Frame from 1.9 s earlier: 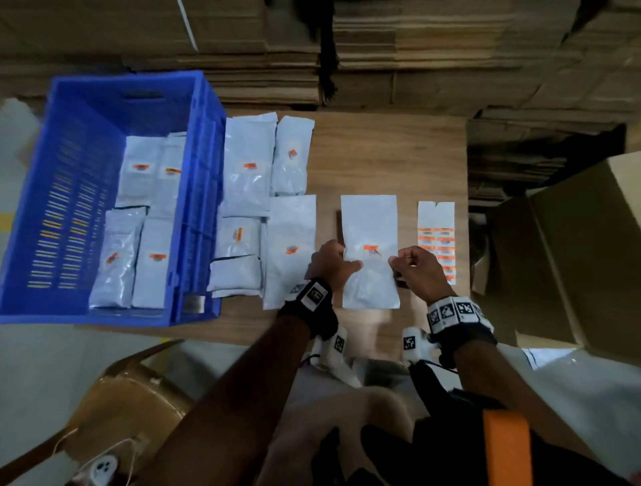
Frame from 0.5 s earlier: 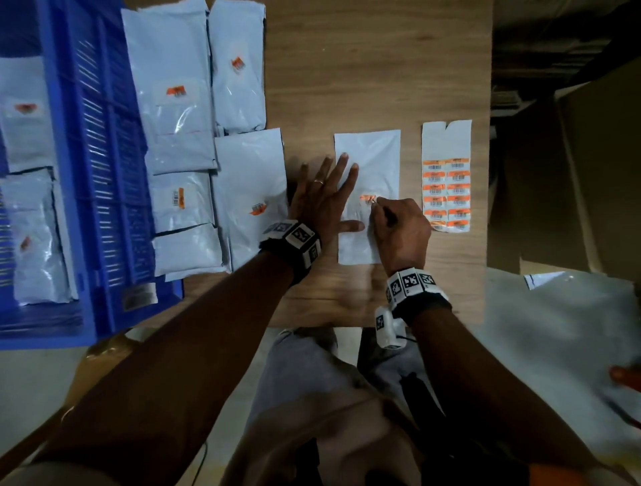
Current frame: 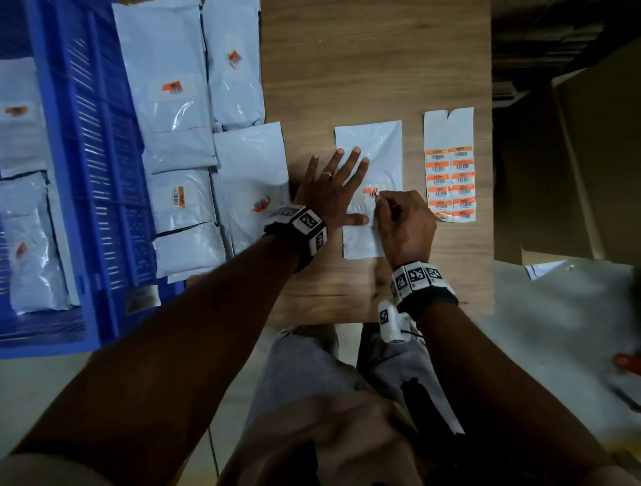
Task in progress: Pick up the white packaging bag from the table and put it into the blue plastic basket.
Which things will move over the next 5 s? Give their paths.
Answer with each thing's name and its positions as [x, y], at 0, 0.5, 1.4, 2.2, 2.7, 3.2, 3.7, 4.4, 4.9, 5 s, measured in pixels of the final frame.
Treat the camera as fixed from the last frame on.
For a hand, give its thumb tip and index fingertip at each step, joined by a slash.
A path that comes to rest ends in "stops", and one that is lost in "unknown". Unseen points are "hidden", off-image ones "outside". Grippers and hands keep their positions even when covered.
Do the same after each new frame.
worn orange barcode sticker: [371, 191] [368, 194] [386, 200] [505, 152] [540, 148] [536, 139] hidden hidden hidden hidden
left hand: [366, 222]/[361, 161] [366, 221]/[362, 160] [364, 218]/[361, 173] [447, 149]/[455, 146] [484, 139]/[481, 118] [486, 141]/[480, 117] [488, 129]/[483, 115] [416, 148]/[419, 141] [413, 145]/[407, 139] [416, 152]/[405, 149]
right hand: [384, 202]/[381, 199] [383, 201]/[380, 201] [392, 203]/[395, 204] [510, 170]/[507, 162] [551, 148]/[547, 134] [558, 142]/[547, 134] [575, 134]/[565, 129] [465, 163]/[462, 155] [448, 175]/[455, 164] [447, 175]/[455, 165]

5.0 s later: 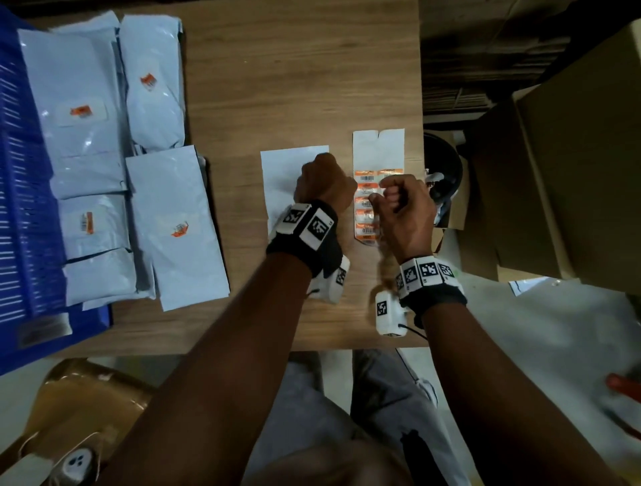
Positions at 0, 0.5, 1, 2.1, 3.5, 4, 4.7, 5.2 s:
sheet of orange barcode stickers: [378, 183] [381, 182] [378, 181] [376, 185] [358, 189] stops
orange barcode sticker: [365, 175] [365, 175] [363, 176] [380, 167] [324, 189] [296, 229] [296, 222] [299, 220]
left hand: [341, 175]/[335, 170] [355, 186]/[359, 179] [354, 185]/[360, 178] [354, 181]/[355, 180] [309, 190]/[315, 193] [279, 228]/[283, 224] [285, 223]/[288, 230] [288, 221]/[289, 226]
right hand: [377, 197]/[384, 187] [378, 196]/[381, 183] [371, 183]/[369, 173] [395, 167]/[388, 171] [336, 189]/[339, 179] [314, 227]/[308, 229] [315, 224]/[309, 219] [309, 216]/[316, 218]

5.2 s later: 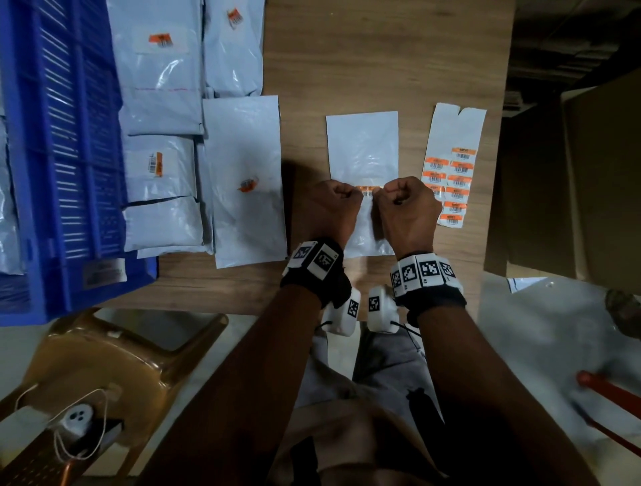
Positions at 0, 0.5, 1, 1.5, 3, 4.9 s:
white packaging bag: [364, 184] [364, 184] [364, 184] [364, 184] [377, 148] [3, 201]
orange barcode sticker: [367, 190] [367, 190] [366, 189] [367, 191] [381, 148] [49, 204]
left hand: [356, 190]/[355, 195] [364, 181]/[351, 197] [364, 179]/[350, 202] [358, 193]/[349, 199] [331, 138]/[322, 152] [15, 177]/[16, 160]
right hand: [381, 187]/[386, 190] [383, 184]/[389, 191] [378, 180]/[389, 190] [383, 196]/[388, 193] [428, 161]/[450, 151] [7, 173]/[40, 166]

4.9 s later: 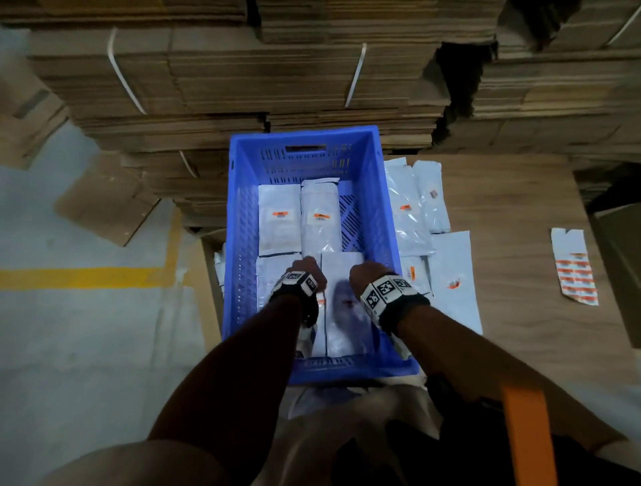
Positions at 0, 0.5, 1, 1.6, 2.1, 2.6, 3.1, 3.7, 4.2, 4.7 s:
white packaging bag: [346, 301] [349, 293] [349, 288] [379, 309] [379, 309] [379, 309] [379, 309] [379, 309] hidden hidden
white packaging bag: [454, 283] [454, 283] [454, 283] [454, 283] [454, 283] [456, 287] [470, 287] [514, 277] [510, 274] [509, 274]
orange barcode sticker: [349, 303] [352, 302] hidden hidden [366, 302] hidden hidden hidden hidden hidden
worn orange barcode sticker: [455, 284] [455, 284] [455, 284] [455, 284] [455, 284] [455, 288] [470, 281] [516, 276] stops
left hand: [325, 287]/[313, 278] [338, 272]/[333, 273] [332, 267]/[334, 267] [415, 235]/[420, 231] [443, 282]/[427, 271] [442, 285]/[434, 285] [456, 264]/[446, 275] [504, 263]/[499, 263] [495, 268]/[489, 252] [511, 261]/[497, 259]

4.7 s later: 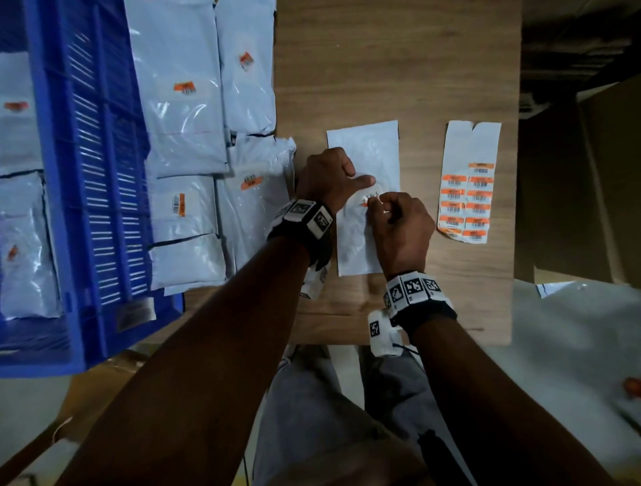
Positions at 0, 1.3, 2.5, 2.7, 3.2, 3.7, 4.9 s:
worn orange barcode sticker: [370, 200] [364, 210] [420, 206] [471, 197] [555, 174] hidden hidden
left hand: [372, 178]/[351, 176] [372, 178]/[348, 177] [378, 194]/[377, 177] [403, 180]/[409, 179] [475, 164]/[457, 141] [467, 160]/[455, 140] [449, 174]/[453, 146]
right hand: [376, 200]/[380, 202] [378, 218]/[374, 218] [425, 211]/[424, 203] [476, 199]/[469, 201] [573, 172]/[562, 172] [579, 166]/[562, 154] [478, 177]/[478, 168]

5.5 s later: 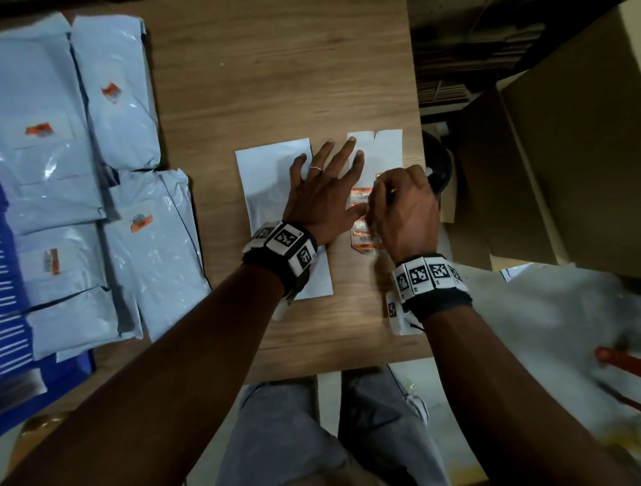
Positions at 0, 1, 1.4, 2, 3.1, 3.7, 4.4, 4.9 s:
orange barcode sticker: [383, 175] [403, 174] [417, 175] [424, 181] [342, 210] [284, 242] [284, 217] [285, 217]
left hand: [365, 206]/[358, 156] [367, 207]/[358, 155] [368, 207]/[358, 154] [382, 183]/[400, 176] [323, 209]/[332, 207] [268, 246]/[267, 241] [265, 213]/[269, 216] [273, 213]/[265, 222]
right hand: [385, 180]/[382, 185] [420, 176]/[414, 177] [436, 176]/[424, 178] [442, 186]/[430, 187] [354, 217]/[351, 218] [297, 241]/[295, 244] [296, 215]/[292, 223] [293, 215]/[298, 220]

